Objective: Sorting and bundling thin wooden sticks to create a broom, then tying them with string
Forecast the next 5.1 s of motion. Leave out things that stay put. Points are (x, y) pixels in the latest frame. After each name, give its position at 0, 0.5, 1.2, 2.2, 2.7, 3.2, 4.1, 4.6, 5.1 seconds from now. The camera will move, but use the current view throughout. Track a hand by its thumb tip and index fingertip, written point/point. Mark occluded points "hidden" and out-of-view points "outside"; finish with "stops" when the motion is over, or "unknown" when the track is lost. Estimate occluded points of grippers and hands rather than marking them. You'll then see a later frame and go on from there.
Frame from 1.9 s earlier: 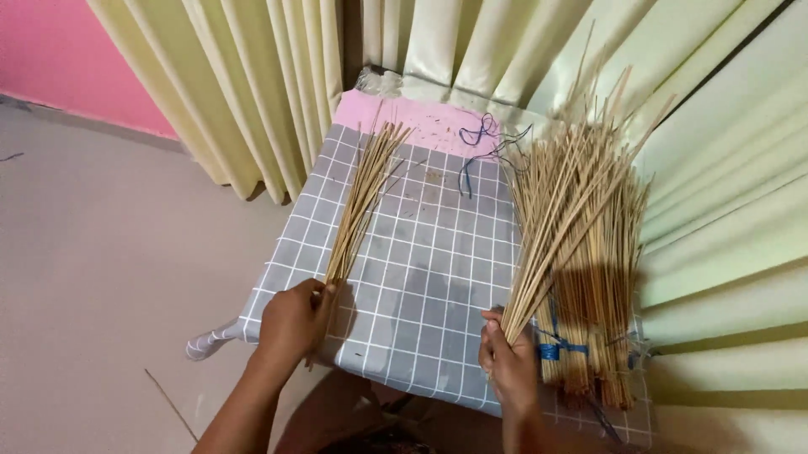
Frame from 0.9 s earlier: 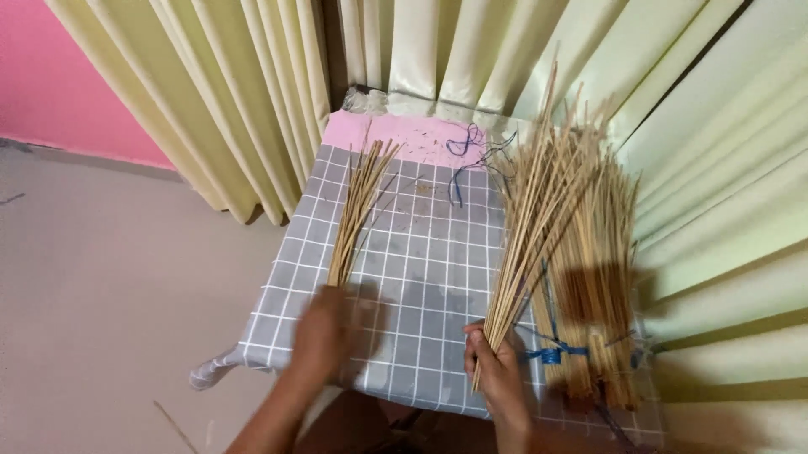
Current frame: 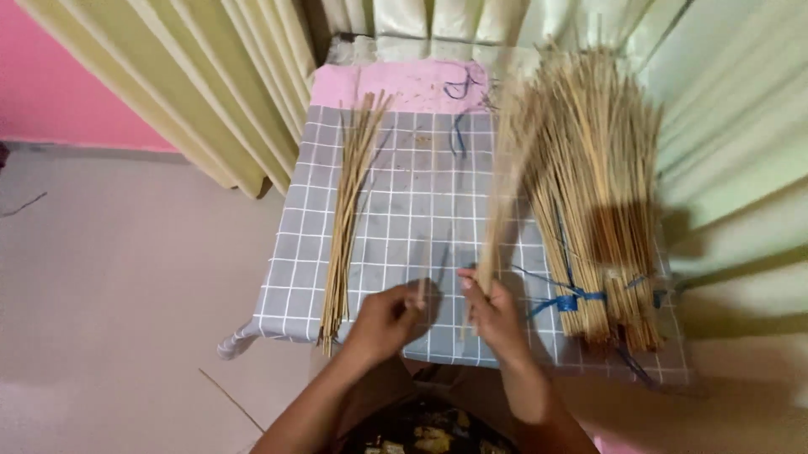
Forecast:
handful of thin wooden sticks: (502, 195) (522, 189) (540, 188) (465, 205) (483, 180) (546, 186) (534, 194) (524, 196) (480, 200)
left hand: (414, 308)/(418, 304) (340, 287)/(339, 286) (357, 294)/(363, 289) (449, 321)/(451, 318) (405, 312)/(409, 314) (324, 300)/(318, 298) (346, 266)/(335, 269) (344, 269)/(336, 265) (412, 317)/(425, 303)
right hand: (465, 284)/(456, 274) (476, 295)/(466, 285) (487, 283)/(476, 274) (448, 282)/(432, 276) (460, 289)/(450, 293) (497, 288)/(488, 293) (489, 290)/(479, 297) (486, 290)/(476, 296) (460, 292)/(447, 280)

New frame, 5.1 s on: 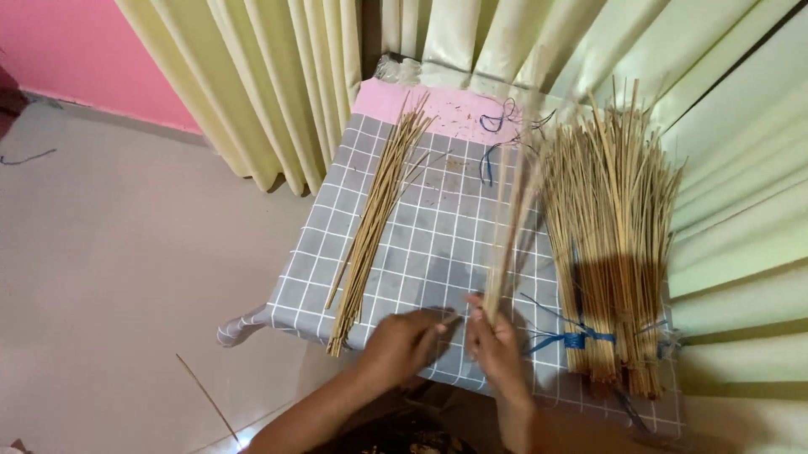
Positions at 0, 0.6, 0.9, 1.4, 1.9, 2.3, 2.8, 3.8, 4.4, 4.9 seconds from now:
handful of thin wooden sticks: (509, 227) (576, 221) (563, 221) (545, 221) (533, 230) (489, 231) (530, 224) (509, 222) (593, 213) (570, 225)
left hand: (434, 329)/(447, 317) (344, 273)/(337, 274) (371, 283)/(349, 278) (372, 276)/(356, 266) (393, 287)/(377, 266) (465, 338)/(462, 337) (388, 301)/(395, 296) (455, 329)/(449, 338) (371, 300)/(368, 299) (449, 398)/(482, 384)
right hand: (477, 313)/(464, 299) (523, 308)/(509, 299) (518, 303)/(504, 305) (510, 301)/(495, 303) (500, 298)/(480, 299) (470, 295)/(446, 285) (493, 298)/(473, 298) (472, 306)/(456, 301) (524, 309)/(508, 302) (515, 307)/(503, 300)

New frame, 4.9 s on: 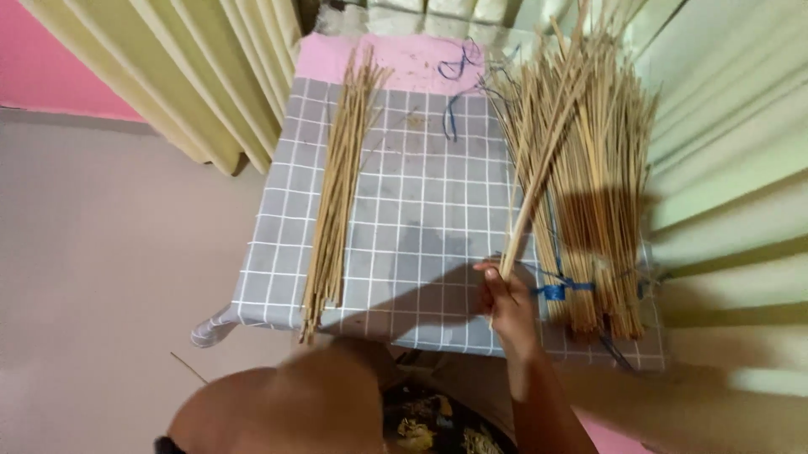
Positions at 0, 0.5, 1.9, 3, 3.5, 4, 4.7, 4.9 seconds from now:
handful of thin wooden sticks: (537, 177) (531, 183) (511, 189) (528, 181) (469, 181) (532, 163) (495, 184) (436, 188)
left hand: (376, 432)/(424, 397) (238, 437)/(277, 359) (430, 298)/(427, 294) (348, 300)/(341, 285) (430, 308)/(434, 303) (331, 298)/(327, 299) (370, 298)/(363, 293) (425, 310)/(423, 307)
right hand: (489, 271)/(476, 265) (488, 274)/(476, 271) (469, 270)/(445, 269) (482, 274)/(462, 281) (446, 272)/(425, 274) (488, 272)/(465, 275) (466, 275)/(450, 275) (432, 278)/(418, 276)

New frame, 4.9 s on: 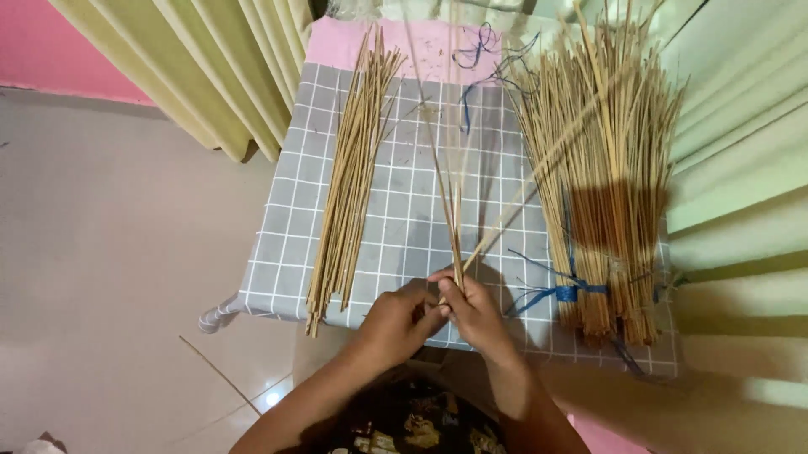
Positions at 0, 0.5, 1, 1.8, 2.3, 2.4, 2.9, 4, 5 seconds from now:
handful of thin wooden sticks: (454, 189) (536, 166) (461, 187) (494, 226) (441, 240) (470, 237) (435, 222) hidden hidden
bundle of thin wooden sticks: hidden hidden hidden hidden hidden hidden hidden (613, 201) (618, 181)
left hand: (438, 313)/(436, 310) (334, 294)/(331, 290) (448, 311)/(440, 301) (327, 285)/(318, 269) (404, 312)/(408, 307) (365, 298)/(372, 291) (308, 276)/(299, 277) (332, 238)/(316, 224) (315, 241)/(302, 217)
right hand: (446, 281)/(431, 277) (517, 278)/(502, 266) (443, 271)/(434, 254) (480, 279)/(472, 261) (437, 281)/(423, 265) (461, 277)/(447, 259) (425, 272)/(419, 254) (341, 254)/(337, 238) (618, 280)/(633, 265)

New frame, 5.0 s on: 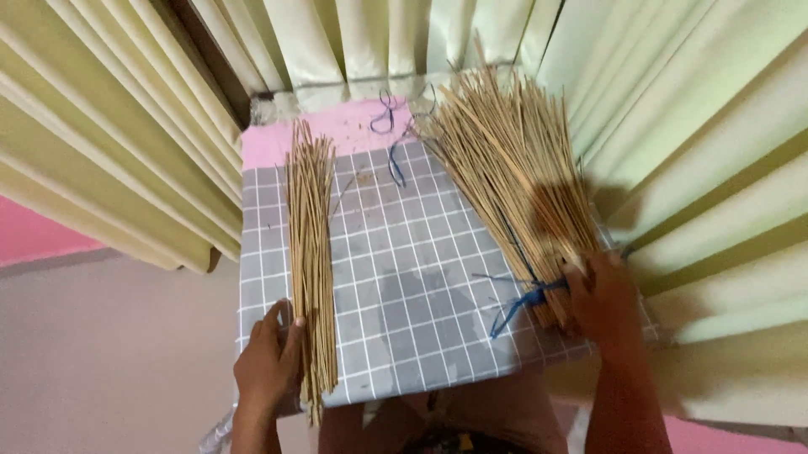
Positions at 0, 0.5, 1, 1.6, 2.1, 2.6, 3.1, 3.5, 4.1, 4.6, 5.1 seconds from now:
bundle of thin wooden sticks: (540, 189) (525, 141) (431, 171) (424, 179) (402, 181) (406, 189) (399, 199) (392, 204) (375, 210) (383, 204) (426, 194)
pale tying string: hidden hidden (463, 270) (447, 281) (445, 289) (444, 287) (439, 294) (433, 301) (426, 307) (431, 299) (470, 299)
left hand: (298, 325)/(281, 307) (298, 320)/(279, 305) (442, 304)/(440, 290) (436, 282)/(440, 282) (434, 291)/(433, 288) (435, 290)/(431, 291) (429, 294)/(428, 288) (424, 301)/(429, 285) (428, 299)/(417, 293) (423, 295)/(417, 290) (264, 287)/(259, 288)
right hand: (573, 271)/(581, 254) (561, 278)/(563, 247) (459, 283)/(478, 242) (440, 299)/(461, 255) (441, 305)/(453, 269) (443, 309)/(450, 270) (436, 312)/(451, 270) (433, 316)/(442, 277) (433, 321)/(446, 275) (436, 321)/(457, 269) (469, 316)/(477, 272)

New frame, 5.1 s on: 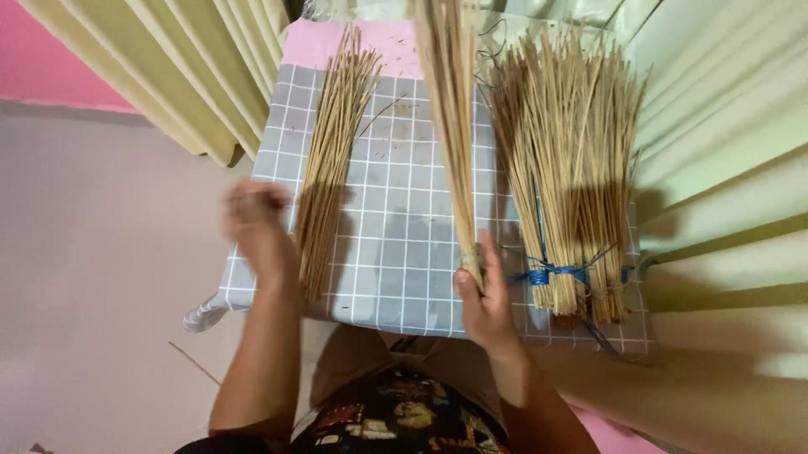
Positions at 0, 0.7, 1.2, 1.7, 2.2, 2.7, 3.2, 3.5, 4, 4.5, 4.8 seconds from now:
bundle of thin wooden sticks: (453, 132) (250, 164) (229, 169) (199, 178) (176, 196) (148, 233) (111, 248) (119, 252) (234, 138) (443, 158) (451, 163)
pale tying string: (468, 255) (409, 240) (390, 238) (378, 232) (604, 261) (487, 72) outside hidden hidden hidden hidden
left hand: (259, 185)/(253, 185) (332, 171)/(336, 214) (309, 173)/(316, 217) (270, 171)/(282, 216) (247, 175)/(255, 212) (235, 219)/(244, 259) (228, 248)/(232, 283) (224, 251)/(232, 282) (333, 189)/(321, 225) (439, 253)/(434, 239) (441, 284)/(434, 249)
right hand: (462, 272)/(484, 230) (463, 269)/(456, 261) (543, 223)/(530, 210) (487, 271)/(472, 275) (620, 263)/(625, 260) (506, 66)/(488, 77) outside (479, 20)/outside (393, 254)/(386, 256) (432, 250)/(428, 261) (436, 247)/(445, 245)

